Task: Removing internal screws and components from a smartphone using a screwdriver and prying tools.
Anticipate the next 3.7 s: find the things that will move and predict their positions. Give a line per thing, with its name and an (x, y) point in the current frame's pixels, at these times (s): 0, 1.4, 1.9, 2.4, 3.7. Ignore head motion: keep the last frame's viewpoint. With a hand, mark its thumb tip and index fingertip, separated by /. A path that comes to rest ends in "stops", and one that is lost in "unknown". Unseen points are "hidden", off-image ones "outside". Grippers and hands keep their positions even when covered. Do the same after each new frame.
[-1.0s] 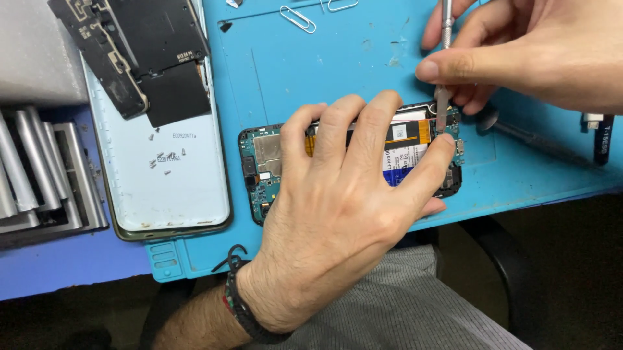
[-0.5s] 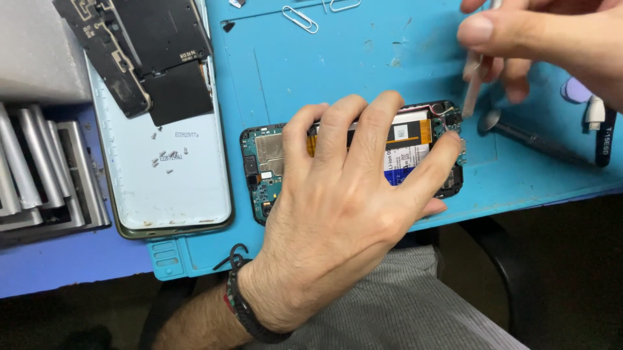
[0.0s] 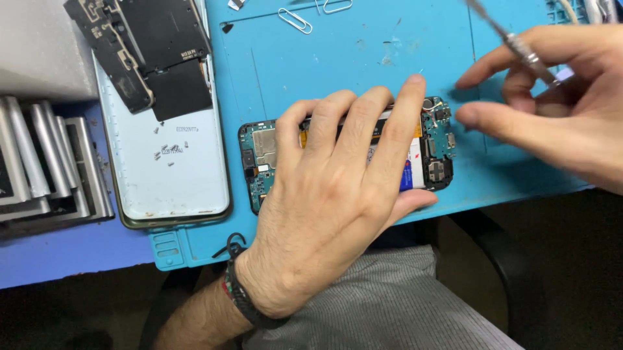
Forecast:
metal prying tool: (518, 48) hidden outside hidden hidden
small green circuit board: (440, 134) (375, 20) (198, 50) (183, 43) (183, 43)
left hand: (431, 199)/(412, 84) (437, 194)/(401, 130) (429, 196)/(399, 135) (434, 199)/(423, 88) (272, 256)/(258, 222)
right hand: (460, 109)/(467, 83) (374, 8)/outside (173, 30)/(207, 23) outside unknown

